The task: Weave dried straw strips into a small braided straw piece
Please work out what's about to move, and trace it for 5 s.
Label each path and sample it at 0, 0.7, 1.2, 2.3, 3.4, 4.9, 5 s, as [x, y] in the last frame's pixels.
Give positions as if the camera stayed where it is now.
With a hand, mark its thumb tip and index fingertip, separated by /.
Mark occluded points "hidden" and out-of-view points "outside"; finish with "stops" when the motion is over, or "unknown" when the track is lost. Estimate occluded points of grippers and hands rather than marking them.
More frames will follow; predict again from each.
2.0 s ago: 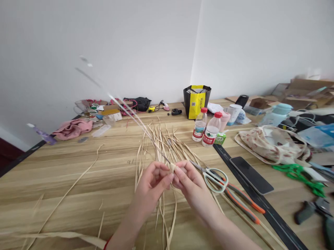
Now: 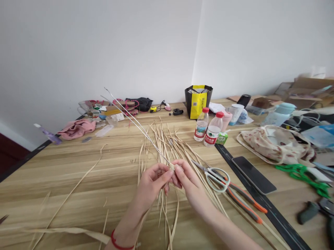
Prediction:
wire frame wrapped with woven straw: [157, 149] [171, 142] [175, 146] [155, 164] [159, 181] [149, 155] [149, 154]
left hand: [176, 172]/[171, 176] [180, 173]/[173, 177] [185, 176]/[175, 181] [161, 174]/[166, 173] [160, 171]/[164, 172] [163, 172]/[165, 168] [159, 171]/[162, 166]
right hand: [176, 165]/[172, 168] [178, 162]/[177, 169] [180, 162]/[181, 172] [174, 180]/[172, 175] [170, 184]/[170, 189] [173, 173]/[166, 159] [173, 172]/[167, 159]

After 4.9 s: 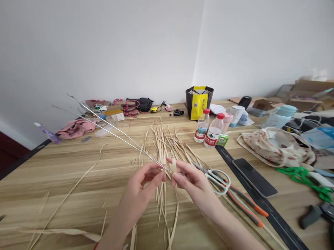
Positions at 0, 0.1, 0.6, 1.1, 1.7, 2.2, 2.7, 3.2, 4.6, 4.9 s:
wire frame wrapped with woven straw: [149, 156] [149, 155] [146, 161] [150, 161] [154, 160] [157, 157] [159, 157] [167, 151] [150, 153] [152, 149]
left hand: [163, 173]/[165, 169] [159, 172]/[163, 168] [162, 175]/[162, 180] [161, 170]/[165, 176] [166, 169]/[157, 164] [173, 171]/[163, 167] [173, 170]/[166, 164] [175, 175]/[168, 170] [162, 171]/[170, 166] [168, 176]/[170, 164]
right hand: [173, 175]/[166, 161] [174, 174]/[167, 161] [173, 180]/[161, 171] [172, 183]/[161, 170] [178, 179]/[170, 167] [181, 176]/[170, 168] [182, 176]/[171, 166] [187, 169]/[182, 157] [169, 175]/[169, 177] [172, 174]/[173, 180]

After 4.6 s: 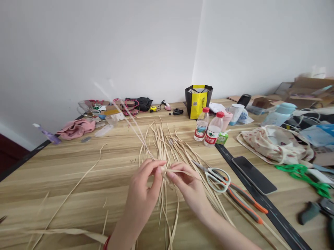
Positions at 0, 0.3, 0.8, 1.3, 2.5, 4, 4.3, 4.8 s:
wire frame wrapped with woven straw: [150, 153] [152, 149] [143, 150] [143, 149] [147, 153] [149, 152] [151, 150] [152, 149]
left hand: [162, 170]/[170, 165] [168, 175]/[170, 163] [162, 172]/[160, 155] [155, 167]/[160, 156] [165, 171]/[166, 161] [165, 170]/[164, 153] [163, 169]/[165, 152] [167, 179]/[164, 150]
right hand: [169, 174]/[169, 176] [172, 173]/[173, 178] [177, 172]/[180, 181] [173, 192]/[181, 218] [169, 176]/[175, 182] [170, 174]/[178, 179] stops

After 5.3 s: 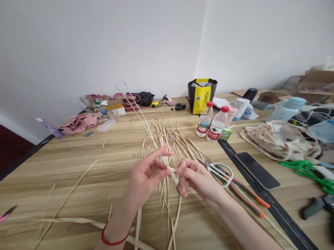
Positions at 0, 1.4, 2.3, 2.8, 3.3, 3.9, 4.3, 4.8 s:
wire frame wrapped with woven straw: [156, 144] [167, 146] [179, 167] [182, 170] [181, 174] [184, 161] [185, 156] [192, 165]
left hand: [170, 171]/[167, 146] [174, 177]/[176, 151] [168, 168]/[172, 155] [168, 172]/[174, 155] [170, 175]/[175, 161] [171, 167]/[168, 160] [171, 167]/[168, 158] [175, 173]/[177, 170]
right hand: [175, 169]/[181, 175] [173, 169]/[179, 177] [185, 166]/[179, 166] [185, 164]/[181, 168] [183, 162]/[182, 164] [200, 166]/[191, 159] [192, 163]/[183, 155] [185, 159]/[175, 149]

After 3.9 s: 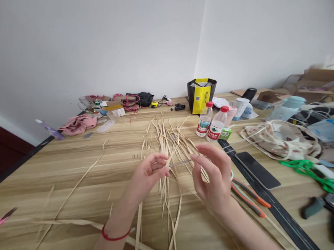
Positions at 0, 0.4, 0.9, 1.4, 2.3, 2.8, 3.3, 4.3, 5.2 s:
wire frame wrapped with woven straw: [184, 162] [185, 156] [192, 165] [181, 145] [177, 143] [177, 145] [178, 139] [177, 133] [183, 142]
left hand: [170, 168]/[167, 160] [170, 168]/[167, 158] [174, 173]/[177, 171] [168, 163]/[171, 154] [166, 161]/[169, 152] [167, 163]/[170, 153] [164, 162]/[167, 151] [164, 165]/[166, 149] [168, 164]/[168, 156]
right hand: [199, 167]/[191, 160] [192, 164]/[183, 156] [185, 159]/[175, 150] [175, 168]/[175, 174] [178, 167]/[177, 167] [179, 176]/[179, 179] [187, 165]/[190, 168] [191, 154]/[192, 160] [187, 157]/[190, 162]

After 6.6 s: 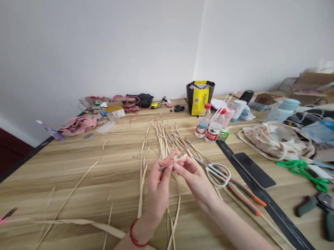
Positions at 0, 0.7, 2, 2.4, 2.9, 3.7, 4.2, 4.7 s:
wire frame wrapped with woven straw: [187, 147] [189, 154] [177, 139] [179, 138] [177, 138] [178, 142] [177, 145] [176, 147]
left hand: [173, 165]/[174, 166] [169, 160]/[168, 159] [171, 165]/[173, 162] [170, 165]/[173, 160] [173, 166]/[175, 160] [179, 170]/[179, 166] [183, 176]/[184, 167] [184, 178]/[185, 172]
right hand: [175, 166]/[177, 166] [179, 161]/[181, 160] [172, 166]/[171, 170] [176, 161]/[175, 170] [178, 160]/[180, 169] [186, 155]/[191, 170] [180, 156]/[187, 172] [180, 157]/[184, 172]

